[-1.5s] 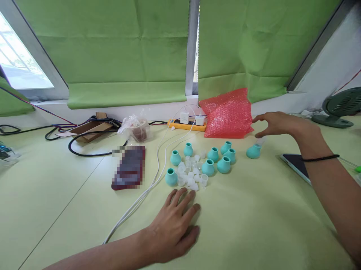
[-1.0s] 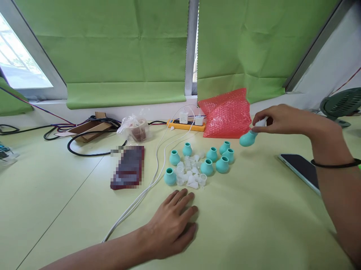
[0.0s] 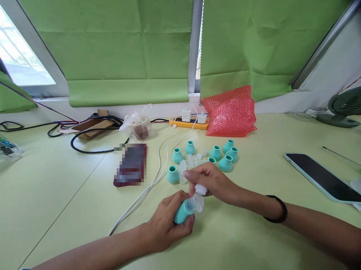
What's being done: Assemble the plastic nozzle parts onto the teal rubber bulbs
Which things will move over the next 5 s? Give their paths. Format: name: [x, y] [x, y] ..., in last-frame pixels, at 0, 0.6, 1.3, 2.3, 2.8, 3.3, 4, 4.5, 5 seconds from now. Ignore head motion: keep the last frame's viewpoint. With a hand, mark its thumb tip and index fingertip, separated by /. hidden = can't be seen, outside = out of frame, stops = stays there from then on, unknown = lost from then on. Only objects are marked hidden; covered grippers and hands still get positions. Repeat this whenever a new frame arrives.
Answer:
teal rubber bulb: [182, 213] [179, 208] [177, 216] [180, 212] [182, 199] [185, 203] stops
clear plastic nozzle connector: [196, 203] [185, 185] [178, 186] [175, 185] [172, 185] [175, 191] stops
left hand: [188, 217]/[195, 203] [184, 185]/[189, 193] [177, 188]/[183, 186] [181, 190]/[178, 189] [178, 191]/[171, 189] [181, 197]/[176, 196] [182, 198]/[177, 197] [181, 195]/[175, 193] [182, 196]/[177, 194]
right hand: [183, 172]/[192, 196] [191, 152]/[195, 147] [185, 192]/[183, 190] [183, 186]/[179, 187] [181, 188]/[177, 188] [184, 196]/[182, 197] [188, 194]/[188, 196] [185, 194]/[182, 195] [187, 190]/[188, 193]

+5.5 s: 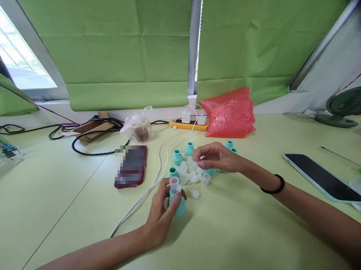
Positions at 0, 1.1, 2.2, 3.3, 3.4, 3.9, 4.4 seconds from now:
teal rubber bulb: [179, 205] [186, 221] [189, 196] [188, 202] [188, 202] [182, 192] [178, 188]
teal rubber bulb: [211, 170] [211, 170] hidden [215, 164] [215, 164] [217, 166] [215, 164]
teal rubber bulb: [190, 149] [190, 149] [190, 149] [185, 145] stops
clear plastic nozzle connector: [174, 185] [195, 211] hidden hidden hidden hidden hidden
left hand: [179, 191]/[181, 189] [202, 231]/[195, 223] [194, 202]/[195, 192] [194, 207]/[199, 197] [193, 205]/[199, 195] [185, 195]/[188, 184] [177, 191]/[179, 184]
right hand: [197, 167]/[198, 169] [185, 210]/[207, 210] [191, 169]/[189, 167] [183, 186]/[180, 165] [184, 185]/[181, 164] [183, 180]/[178, 162] [188, 180]/[180, 168]

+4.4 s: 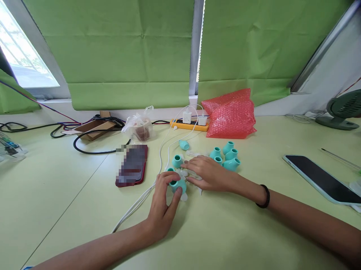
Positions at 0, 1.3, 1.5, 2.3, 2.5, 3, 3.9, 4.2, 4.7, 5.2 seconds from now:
teal rubber bulb: [179, 186] [198, 144] stops
clear plastic nozzle connector: hidden hidden hidden hidden hidden hidden [197, 205] [193, 204] [190, 207] [189, 205]
left hand: [178, 190]/[181, 183] [193, 219]/[202, 197] [194, 218]/[200, 204] [192, 211]/[199, 209] [191, 208]/[198, 204] [201, 230]/[219, 223] [201, 216]/[201, 202] [197, 211]/[198, 206] [199, 213]/[198, 204] [185, 221]/[197, 197]
right hand: [189, 179]/[181, 168] [195, 148]/[197, 140] [195, 148]/[194, 141] [194, 172]/[193, 169] [197, 171]/[193, 173] unknown

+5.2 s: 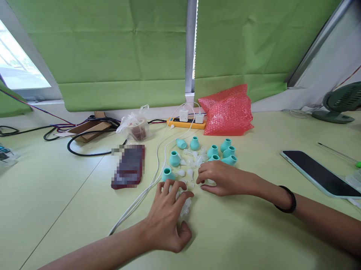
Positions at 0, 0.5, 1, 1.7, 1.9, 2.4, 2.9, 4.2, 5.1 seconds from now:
clear plastic nozzle connector: [185, 206] [186, 202] [184, 186] [181, 186] [180, 185] [180, 188] stops
left hand: [181, 223]/[194, 198] [187, 206]/[193, 197] [178, 195]/[185, 183] [180, 194]/[179, 179] [180, 190]/[177, 179] [182, 192]/[177, 184] [185, 195]/[181, 189] [185, 195]/[181, 192] [181, 192]/[180, 184]
right hand: [204, 185]/[201, 188] [202, 187]/[197, 190] [191, 190]/[189, 188] [188, 196]/[185, 190] [187, 188]/[184, 193] [186, 183]/[184, 193] [188, 183]/[183, 188] [195, 173]/[182, 168] [191, 199]/[183, 168]

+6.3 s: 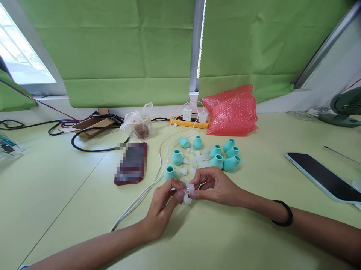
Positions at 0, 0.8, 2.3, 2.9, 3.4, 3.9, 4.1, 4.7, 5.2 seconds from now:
teal rubber bulb: [217, 162] [218, 163] [206, 187] [205, 190] [207, 196] [212, 213] [206, 210] [185, 211] [179, 204]
clear plastic nozzle connector: [185, 192] [189, 192] [188, 190] [188, 192] [195, 201] [193, 224] [190, 215] [193, 203] [191, 194]
left hand: [182, 192]/[184, 196] [187, 195]/[189, 194] [188, 196]/[191, 184] [189, 201]/[194, 188] [191, 208]/[202, 192] [199, 230]/[206, 220] [196, 223]/[196, 210] [194, 210]/[200, 197] [191, 201]/[191, 197]
right hand: [191, 201]/[195, 190] [217, 162]/[219, 155] [203, 186]/[199, 185] [201, 195]/[196, 193] [207, 213]/[204, 208] [215, 243]/[201, 219] [223, 230]/[195, 202] [200, 174]/[193, 175] [200, 184]/[196, 177]

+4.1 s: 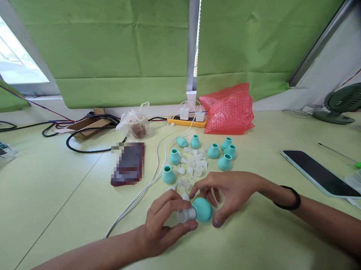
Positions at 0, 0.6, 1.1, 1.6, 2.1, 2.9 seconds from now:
teal rubber bulb: [202, 210] [181, 211] [175, 204] [175, 207] [174, 206] [270, 151]
clear plastic nozzle connector: [186, 215] [189, 202] [188, 194] [187, 196] [185, 195] [284, 137]
white nozzle tip: hidden hidden [195, 177] [196, 190] [193, 190] [294, 129]
left hand: [192, 223]/[192, 210] [190, 210]/[196, 197] [188, 201]/[188, 197] [189, 203]/[190, 194] [186, 202]/[188, 195] [213, 229]/[210, 215]
right hand: [219, 229]/[192, 202] [197, 173]/[191, 174] [196, 184]/[193, 176] [202, 199]/[193, 189] [196, 199]/[191, 189] [294, 123]/[290, 123]

